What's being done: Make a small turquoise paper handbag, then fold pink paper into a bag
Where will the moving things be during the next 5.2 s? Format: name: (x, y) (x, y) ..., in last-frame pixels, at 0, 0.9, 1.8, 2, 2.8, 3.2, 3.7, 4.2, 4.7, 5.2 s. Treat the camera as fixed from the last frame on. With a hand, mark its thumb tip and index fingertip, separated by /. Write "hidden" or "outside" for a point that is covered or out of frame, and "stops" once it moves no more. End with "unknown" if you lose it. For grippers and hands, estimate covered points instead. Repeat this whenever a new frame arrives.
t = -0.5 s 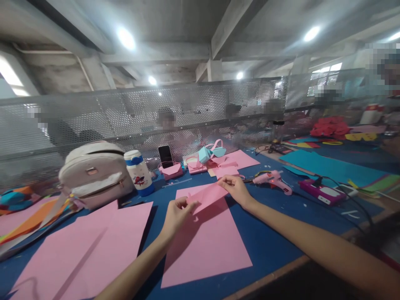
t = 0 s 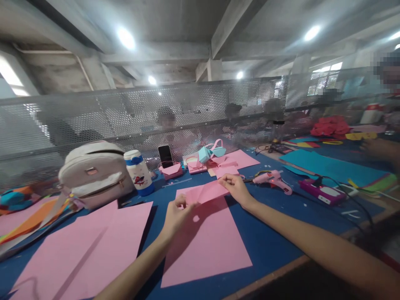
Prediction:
creased pink paper sheet: (207, 193) (205, 212) (205, 212) (201, 210) (204, 199) (202, 201) (202, 196) (199, 197) (194, 187) (193, 187)
left hand: (197, 202)/(191, 212) (202, 205)/(205, 215) (200, 203)/(202, 212) (195, 201)/(198, 209) (200, 207)/(199, 211) (210, 217)/(214, 210) (193, 198)/(192, 195) unknown
right hand: (218, 180)/(222, 186) (206, 201)/(212, 205) (214, 186)/(214, 193) (208, 204)/(210, 206) (215, 186)/(214, 183) (210, 201)/(207, 195) (215, 191)/(213, 187) (211, 204)/(208, 184) (215, 189)/(215, 187) (215, 190)/(214, 175)

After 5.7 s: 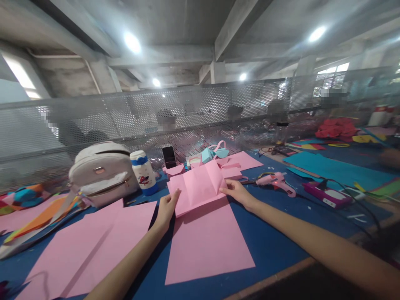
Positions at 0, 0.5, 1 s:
creased pink paper sheet: (197, 187) (196, 190) (204, 203)
left hand: (178, 190)/(180, 191) (181, 191)/(183, 191) (185, 192)/(188, 193)

